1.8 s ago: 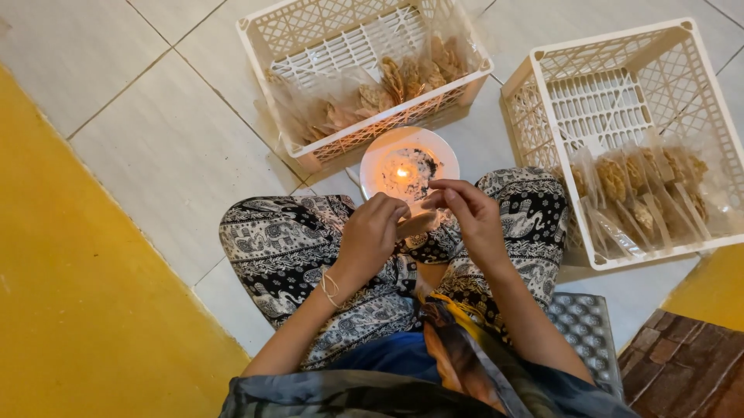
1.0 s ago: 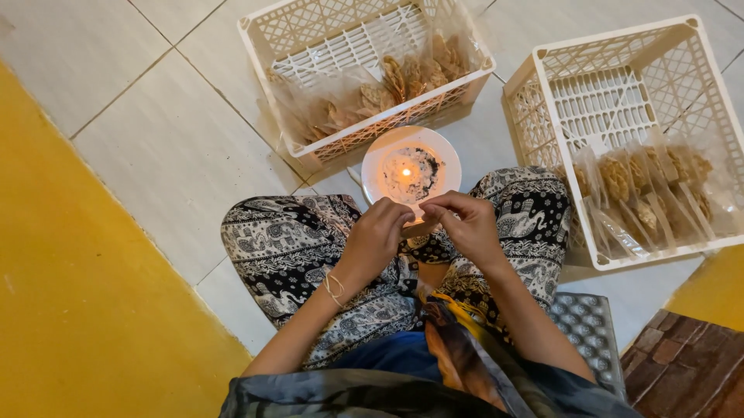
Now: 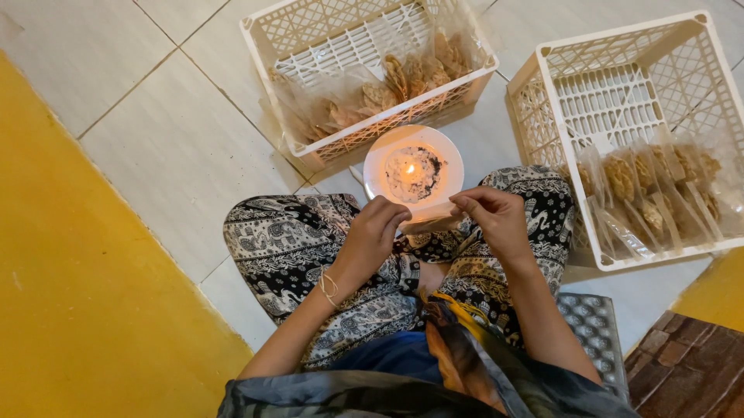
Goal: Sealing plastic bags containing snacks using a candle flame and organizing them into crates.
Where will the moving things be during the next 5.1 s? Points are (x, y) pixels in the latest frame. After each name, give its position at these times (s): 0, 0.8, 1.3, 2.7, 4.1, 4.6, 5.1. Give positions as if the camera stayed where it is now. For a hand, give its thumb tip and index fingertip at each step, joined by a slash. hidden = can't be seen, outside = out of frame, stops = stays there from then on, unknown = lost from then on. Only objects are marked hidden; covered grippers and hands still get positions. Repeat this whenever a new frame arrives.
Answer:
clear plastic snack bag: (429, 219) (433, 222) (432, 225) (435, 227) (413, 234) stops
left hand: (404, 213)/(410, 216) (401, 219)/(407, 224) (430, 215)/(428, 209) (414, 231)/(417, 234) (405, 223)/(413, 218) (407, 218)/(409, 222) (390, 222)/(396, 226)
right hand: (459, 195)/(451, 198) (467, 199)/(458, 200) (442, 208)/(434, 206) (466, 198)/(457, 200) (413, 221)/(408, 222) (427, 213)/(417, 216) (441, 208)/(432, 212)

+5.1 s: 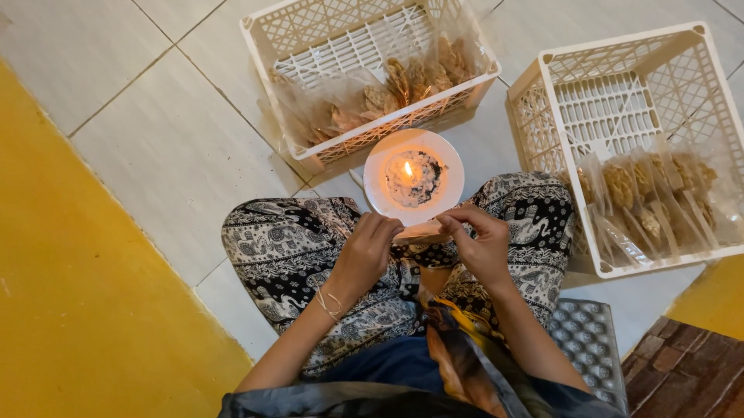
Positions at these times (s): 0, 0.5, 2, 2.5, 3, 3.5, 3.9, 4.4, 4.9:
clear plastic snack bag: (421, 233) (422, 232) (436, 237) (431, 240) (428, 245) (435, 240) (439, 243) (445, 254) (441, 249)
left hand: (396, 227)/(402, 231) (390, 225)/(397, 230) (431, 238)/(428, 241) (428, 240)/(422, 244) (423, 243)/(422, 245) (421, 243)/(418, 243) (420, 245)/(416, 242) (416, 241)/(415, 241) (411, 222)/(410, 228)
right hand: (447, 214)/(438, 217) (453, 210)/(444, 212) (445, 220)/(441, 222) (442, 229)/(432, 227) (432, 232)/(423, 229) (458, 217)/(453, 217) (465, 215)/(459, 216) (462, 218)/(457, 217) (457, 205)/(450, 205)

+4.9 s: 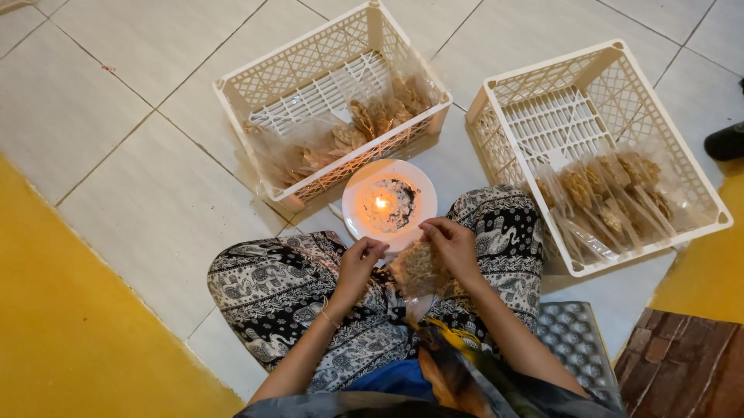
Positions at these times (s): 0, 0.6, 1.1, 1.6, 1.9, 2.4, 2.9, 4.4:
clear plastic snack bag: (417, 267) (417, 261) (414, 257) (387, 245) (377, 247) (383, 248) stops
left hand: (386, 245)/(386, 250) (379, 234)/(383, 236) (375, 234)/(378, 233) (353, 217)/(358, 222) (346, 218)/(348, 223) (352, 222)/(353, 227) stops
right hand: (426, 224)/(420, 224) (427, 222)/(422, 222) (419, 215)/(415, 218) (404, 206)/(399, 208) (388, 211)/(387, 214) stops

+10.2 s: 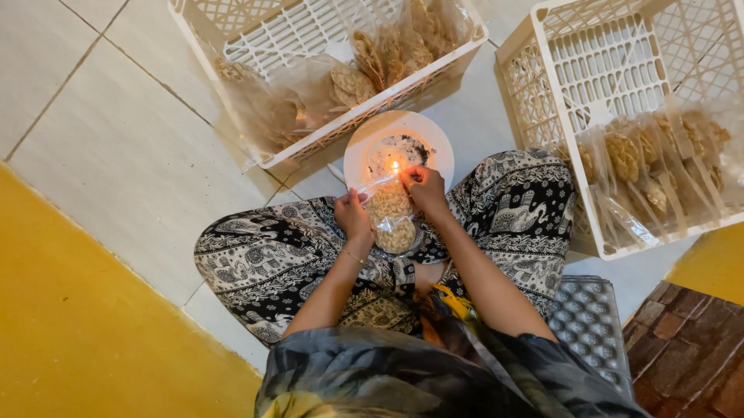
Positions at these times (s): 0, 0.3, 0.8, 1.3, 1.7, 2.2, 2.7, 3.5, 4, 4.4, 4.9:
clear plastic snack bag: (392, 216) (392, 215) (394, 214) (394, 212) (396, 215) (404, 225) (409, 231) (408, 224) (403, 221) (396, 215) (392, 213)
left hand: (351, 189)/(354, 194) (353, 186)/(355, 191) (358, 183)/(360, 188) (360, 179)/(362, 185) (364, 180)/(366, 186) (373, 184)/(376, 189) (379, 191)/(382, 194) (378, 187)/(380, 192) (369, 183)/(373, 189) (363, 179)/(366, 185) (358, 180)/(360, 184)
right hand: (402, 173)/(401, 176) (404, 172)/(403, 174) (408, 171)/(407, 177) (410, 171)/(408, 176) (416, 174)/(412, 178) (427, 176)/(424, 182) (417, 191)/(416, 185) (421, 181)/(421, 184) (426, 175)/(418, 182) (414, 171)/(409, 179) (406, 171)/(403, 180)

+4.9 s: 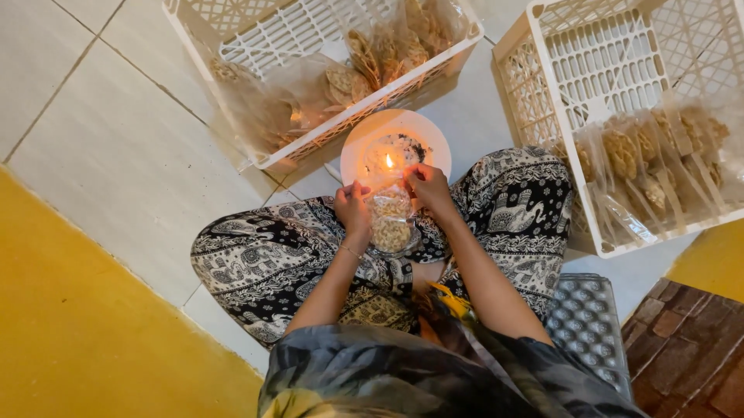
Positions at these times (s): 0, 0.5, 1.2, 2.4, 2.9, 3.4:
clear plastic snack bag: (389, 215) (388, 214) (390, 214) (397, 215) (405, 222) (409, 231)
left hand: (355, 182)/(357, 187) (353, 186)/(354, 191) (355, 182)/(358, 188) (365, 181)/(368, 187) (373, 186)/(377, 190) (382, 191)/(385, 196)
right hand: (403, 173)/(400, 182) (400, 173)/(400, 180) (403, 174)/(403, 179) (415, 175)/(411, 179) (423, 176)/(421, 183) (416, 185)/(417, 186)

